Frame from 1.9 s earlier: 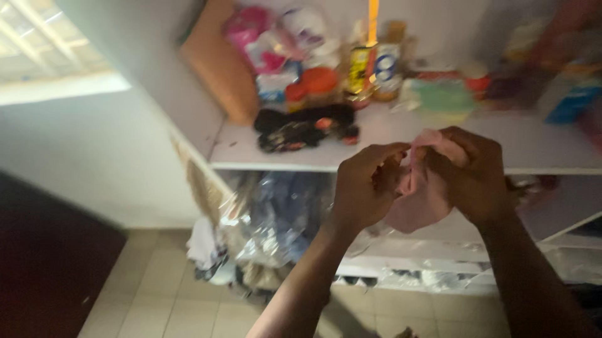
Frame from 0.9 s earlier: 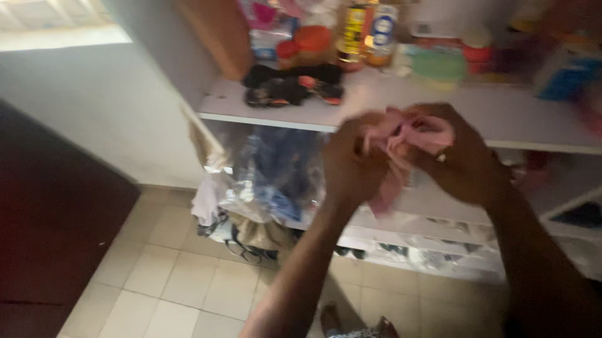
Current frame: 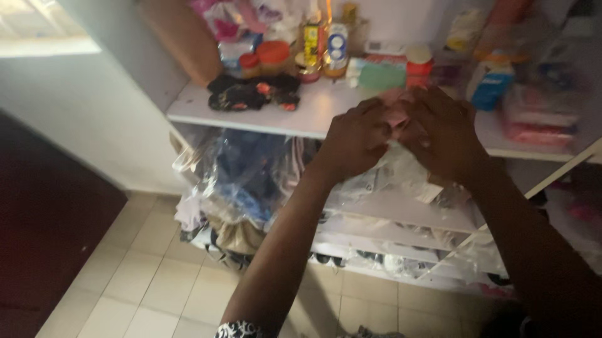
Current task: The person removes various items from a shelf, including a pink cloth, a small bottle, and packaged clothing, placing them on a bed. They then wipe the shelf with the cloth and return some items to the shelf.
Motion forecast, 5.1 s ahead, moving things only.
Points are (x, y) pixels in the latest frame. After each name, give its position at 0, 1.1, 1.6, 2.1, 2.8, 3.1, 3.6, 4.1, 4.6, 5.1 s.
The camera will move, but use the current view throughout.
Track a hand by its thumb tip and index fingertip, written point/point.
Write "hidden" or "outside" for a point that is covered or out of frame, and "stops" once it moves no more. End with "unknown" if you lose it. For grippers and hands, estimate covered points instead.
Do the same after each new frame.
pink cloth: (397, 109) (359, 129) stops
bundle of plastic-wrapped handbags: (252, 177) (252, 177) (246, 168) (257, 167) (261, 168) (265, 175) (254, 172) (260, 176) (247, 178) (255, 194)
left hand: (384, 150)/(387, 130) (214, 201)/(162, 186) (224, 201)/(184, 179) (237, 198)/(219, 186) (246, 204)/(237, 193) (231, 216)/(230, 212) (254, 215)/(237, 214) (298, 222)/(292, 228) (262, 216)/(261, 217) (230, 229)/(227, 223)
right hand: (402, 141)/(401, 105) (278, 188)/(298, 157) (255, 202)/(285, 161) (263, 204)/(285, 174) (289, 190)/(281, 164) (314, 181)/(312, 171) (288, 187)/(278, 168) (277, 200)/(266, 175) (275, 208)/(264, 179) (304, 189)/(311, 192)

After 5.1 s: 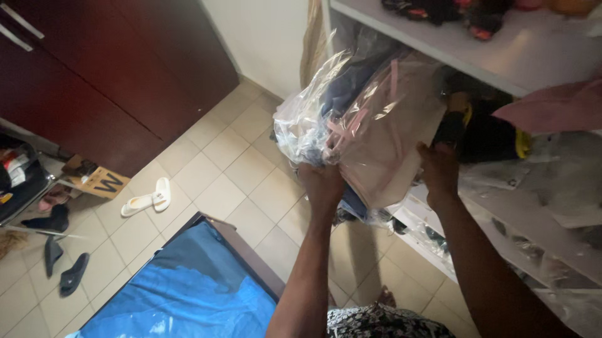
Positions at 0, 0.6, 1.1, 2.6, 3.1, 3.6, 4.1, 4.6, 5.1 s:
bundle of plastic-wrapped handbags: (362, 127) (321, 156) (259, 205) (152, 320) (164, 333) outside outside stops
left hand: (332, 150)/(330, 143) (275, 197)/(272, 188) (217, 283)/(212, 273) outside outside outside outside (188, 258)/(145, 284) (245, 180)/(201, 176)
right hand: (417, 145)/(419, 153) (363, 176)/(342, 175) (300, 222)/(288, 219) (184, 301)/(190, 293) (198, 336)/(200, 298) outside outside/(185, 330) (205, 233)/(194, 215) (273, 157)/(269, 136)

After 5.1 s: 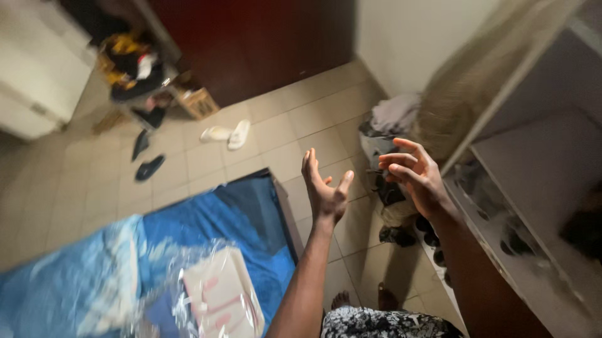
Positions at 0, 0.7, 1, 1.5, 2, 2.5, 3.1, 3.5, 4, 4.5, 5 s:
black-and-yellow band bundled with a dark roll and white papers: (583, 230) (583, 230) (583, 230) (583, 230) outside outside outside outside (590, 262) (444, 231) (294, 276)
left hand: (349, 173)/(309, 149) (452, 225)/(436, 169) (534, 271)/(529, 209) outside outside (596, 278)/(595, 235) (594, 281)/(600, 228) (586, 284)/(571, 225) (569, 275)/(538, 238) (442, 247)/(416, 217) (308, 292)/(281, 276)
right hand: (391, 166)/(393, 141) (495, 235)/(516, 214) (587, 289)/outside outside outside (592, 299)/outside (560, 316)/outside (568, 314)/outside (575, 323)/(587, 281) (473, 281)/(460, 241) (347, 303)/(319, 274)

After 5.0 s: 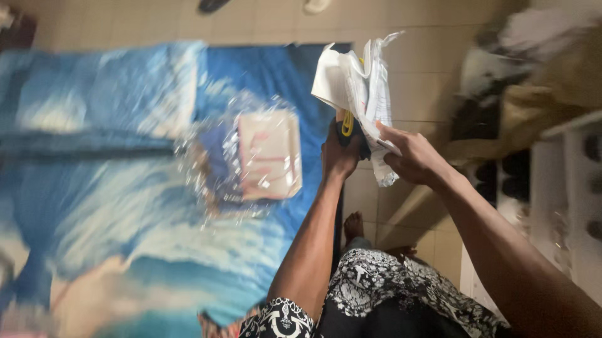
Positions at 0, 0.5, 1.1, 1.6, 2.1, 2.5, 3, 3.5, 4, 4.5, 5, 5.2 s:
black-and-yellow band bundled with a dark roll and white papers: (354, 115) (243, 171) (230, 191) (238, 193) (239, 213) stops
left hand: (357, 137)/(337, 117) (258, 183)/(238, 179) (249, 209)/(239, 218) (262, 201)/(237, 208) (267, 157)/(235, 147) (346, 127)/(321, 85) (509, 189)/(532, 126) outside outside outside outside outside
right hand: (392, 159)/(378, 124) (292, 180)/(270, 161) (266, 177)/(261, 167) (272, 169)/(268, 157) (288, 131)/(285, 117) (388, 107)/(389, 88) (569, 203)/(579, 185) outside outside outside outside outside

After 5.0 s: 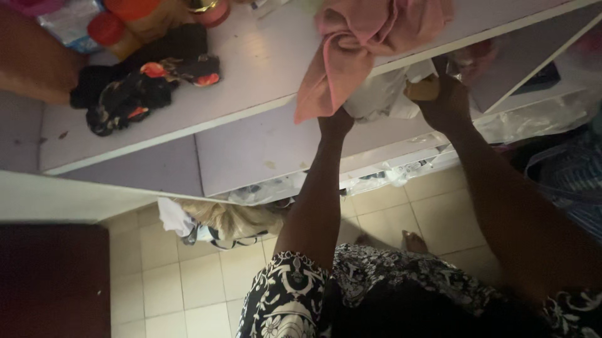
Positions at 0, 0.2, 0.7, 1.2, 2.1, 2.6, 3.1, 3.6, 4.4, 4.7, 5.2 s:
white plastic bag with small cardboard box: (386, 94) (374, 100) (362, 113) (371, 112) (376, 136) (360, 167) (321, 289) outside outside outside outside
left hand: (343, 101)/(333, 80) (338, 120)/(326, 104) (319, 158)/(307, 132) (328, 110)/(320, 100) (334, 143)/(323, 140) (333, 191)/(320, 182) (315, 318)/(295, 305) outside outside outside outside
right hand: (402, 93)/(418, 82) (398, 111)/(412, 89) (430, 79)/(407, 91) (412, 78)/(391, 91) (405, 103)/(391, 115) (381, 133)/(371, 142) (327, 231)/(321, 234) outside outside outside outside

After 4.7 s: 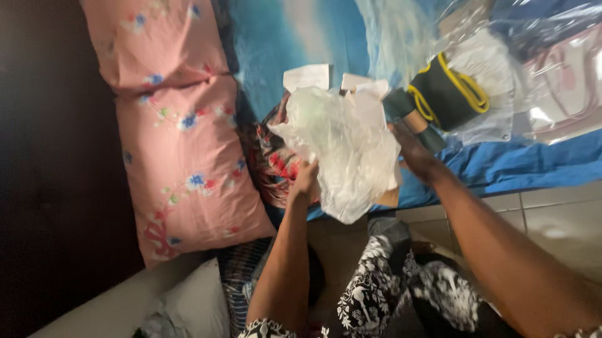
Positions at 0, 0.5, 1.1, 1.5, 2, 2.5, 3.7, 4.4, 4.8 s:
white plastic bag with small cardboard box: (340, 150) (359, 152) (287, 140) (303, 159) (303, 159) hidden hidden hidden hidden
left hand: (318, 161)/(319, 152) (343, 167)/(342, 161) (299, 142)/(268, 129) (434, 106)/(400, 57) outside outside outside outside outside
right hand: (393, 128)/(382, 122) (387, 132)/(381, 133) (382, 122)/(385, 99) (490, 120)/(500, 75) outside outside outside outside outside

